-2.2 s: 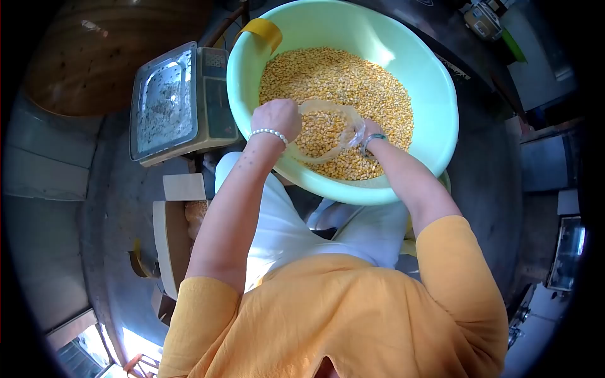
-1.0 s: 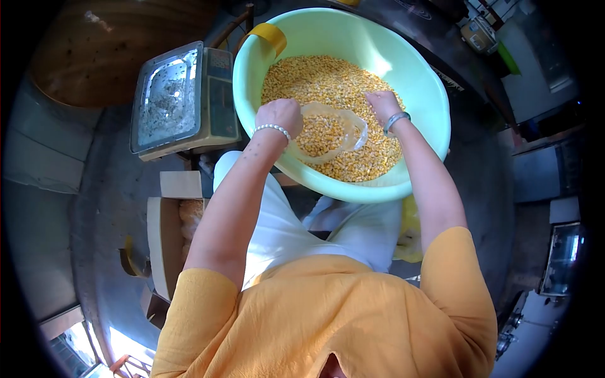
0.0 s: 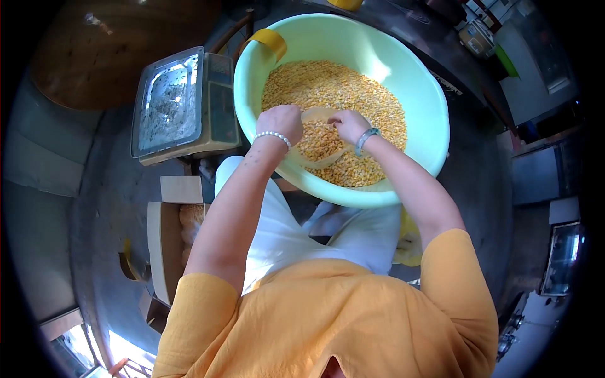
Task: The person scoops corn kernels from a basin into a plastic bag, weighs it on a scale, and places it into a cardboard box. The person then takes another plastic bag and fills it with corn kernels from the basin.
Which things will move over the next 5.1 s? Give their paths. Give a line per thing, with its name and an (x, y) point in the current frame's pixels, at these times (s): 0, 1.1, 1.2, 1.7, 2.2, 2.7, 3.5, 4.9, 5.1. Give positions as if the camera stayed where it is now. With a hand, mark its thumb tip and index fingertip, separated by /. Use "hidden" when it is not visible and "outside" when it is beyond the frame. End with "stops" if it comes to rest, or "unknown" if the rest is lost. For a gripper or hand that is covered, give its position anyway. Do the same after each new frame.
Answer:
left hand: (293, 123)/(292, 123) (299, 128)/(294, 122) (299, 125)/(293, 121) (287, 132)/(284, 124) (284, 131)/(288, 124) (283, 131)/(288, 126) (293, 128)/(284, 132) stops
right hand: (335, 124)/(329, 124) (351, 139)/(353, 140) (354, 138)/(355, 139) (352, 126)/(354, 130) (308, 135)/(312, 138) (300, 128)/(294, 129) (322, 117)/(309, 112) (350, 128)/(352, 130) (359, 118)/(363, 124)

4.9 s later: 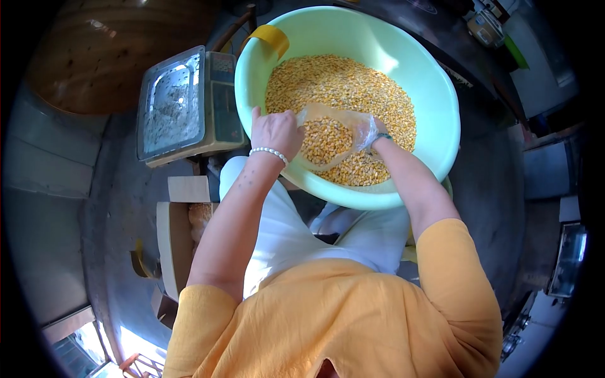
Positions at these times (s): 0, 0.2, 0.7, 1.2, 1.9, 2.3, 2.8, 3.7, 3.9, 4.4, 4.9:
right hand: (358, 124)/(360, 126) (367, 113)/(371, 120) (317, 122)/(325, 128) (326, 120)/(322, 120) (372, 117)/(369, 116) (355, 142)/(362, 142) (353, 137)/(357, 132) (299, 138)/(308, 140) (302, 142)/(308, 142) (372, 91)/(367, 88) (350, 130)/(354, 130)

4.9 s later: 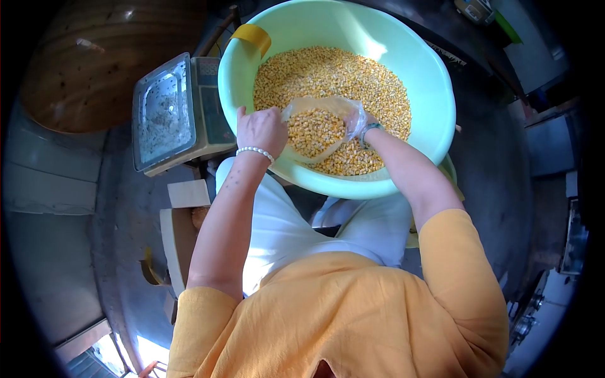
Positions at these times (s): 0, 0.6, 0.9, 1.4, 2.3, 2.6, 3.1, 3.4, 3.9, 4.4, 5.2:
right hand: (342, 120)/(347, 119) (344, 129)/(346, 120) (354, 110)/(358, 113) (313, 93)/(324, 105) (351, 71)/(343, 70) (354, 117)/(355, 118) (342, 130)/(346, 120) (346, 128)/(352, 119) (350, 75)/(348, 86) (286, 122)/(287, 124) (347, 125)/(351, 119)

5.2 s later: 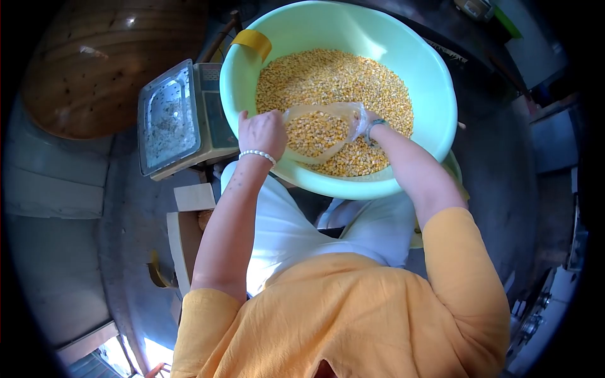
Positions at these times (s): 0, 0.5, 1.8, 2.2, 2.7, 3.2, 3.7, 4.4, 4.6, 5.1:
clear plastic bag of corn kernels: (320, 131) (317, 131) (310, 139) (314, 133) (316, 133) (316, 133) (315, 133) (317, 133) (318, 133) (309, 140)
left hand: (274, 125)/(276, 128) (274, 124)/(276, 127) (272, 126)/(275, 128) (276, 123)/(276, 127) (279, 123)/(276, 128) (276, 124)/(276, 128) (275, 125)/(276, 127) (285, 120)/(276, 126) (280, 118)/(275, 126) (282, 113)/(275, 125)
right hand: (349, 126)/(353, 120) (343, 129)/(351, 124) (294, 114)/(301, 119) (321, 96)/(314, 98) (352, 125)/(357, 123) (343, 130)/(345, 130) (342, 132)/(344, 133) (351, 120)/(355, 125) (355, 99)/(358, 105) (290, 118)/(297, 121)

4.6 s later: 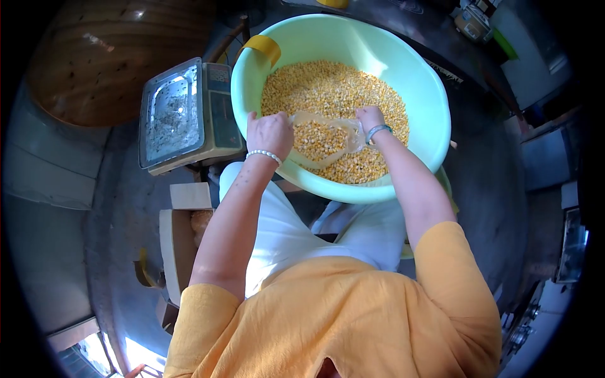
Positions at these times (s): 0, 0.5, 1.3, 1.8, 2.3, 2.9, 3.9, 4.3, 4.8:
clear plastic bag of corn kernels: (322, 139) (314, 145) (315, 139) (313, 137) (315, 129) (313, 103) (160, 99) (160, 106) (161, 105)
left hand: (288, 122)/(281, 130) (290, 117)/(282, 128) (297, 132)/(282, 127) (292, 129)/(288, 126) (295, 108)/(290, 118) (282, 79)/(280, 90) (135, 111)/(138, 113) (132, 122)/(126, 122) (161, 124)/(158, 122)
right hand: (355, 111)/(358, 117) (295, 123)/(301, 127) (325, 121)/(319, 115) (336, 121)/(340, 125) (350, 99)/(345, 104) (351, 64)/(346, 70) (154, 53)/(155, 59) (160, 66)/(158, 58) (167, 89)/(159, 83)

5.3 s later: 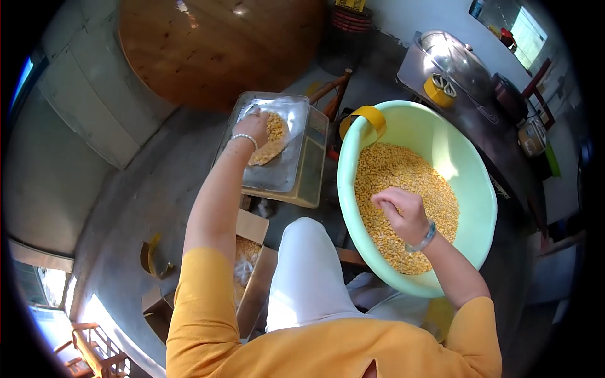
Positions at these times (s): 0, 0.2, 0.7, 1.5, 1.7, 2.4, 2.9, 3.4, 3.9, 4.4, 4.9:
left hand: (260, 127)/(264, 116) (257, 113)/(260, 99) (358, 180)/(361, 170) (370, 244)/(372, 237) (372, 240)/(374, 235) (375, 244)/(379, 238) (379, 244)/(379, 238) (379, 239)/(379, 233) (383, 233)/(381, 227) (392, 227)/(389, 224) (316, 154)/(318, 148)
right hand: (385, 202)/(379, 199) (401, 225)/(397, 223) (391, 241)/(388, 238) (373, 249)/(368, 243) (373, 246)/(367, 240) (374, 243)/(368, 237) (375, 246)/(370, 239) (375, 242)/(371, 238) (374, 238)/(373, 232) (378, 235)/(377, 230) (376, 234)/(372, 233)

